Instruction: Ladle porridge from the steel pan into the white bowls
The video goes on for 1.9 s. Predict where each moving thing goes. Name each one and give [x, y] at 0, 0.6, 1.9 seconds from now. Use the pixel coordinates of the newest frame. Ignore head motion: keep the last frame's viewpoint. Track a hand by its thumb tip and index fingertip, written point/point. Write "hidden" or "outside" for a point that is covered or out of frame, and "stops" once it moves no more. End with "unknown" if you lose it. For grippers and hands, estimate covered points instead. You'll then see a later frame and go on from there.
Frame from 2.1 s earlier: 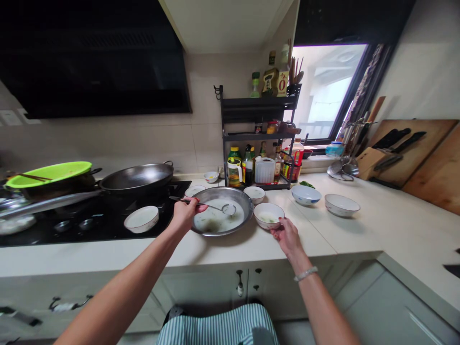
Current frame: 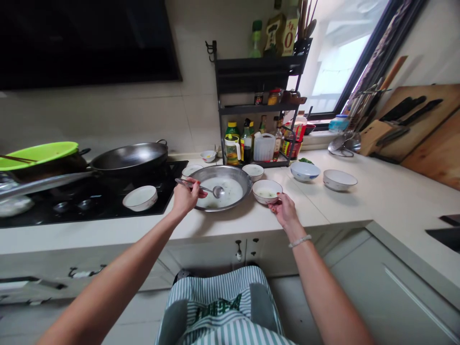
steel ladle with dark handle: [202, 188] [199, 185] [207, 178]
left hand: [200, 183]/[199, 184] [191, 180]/[190, 179] [199, 173]/[197, 172]

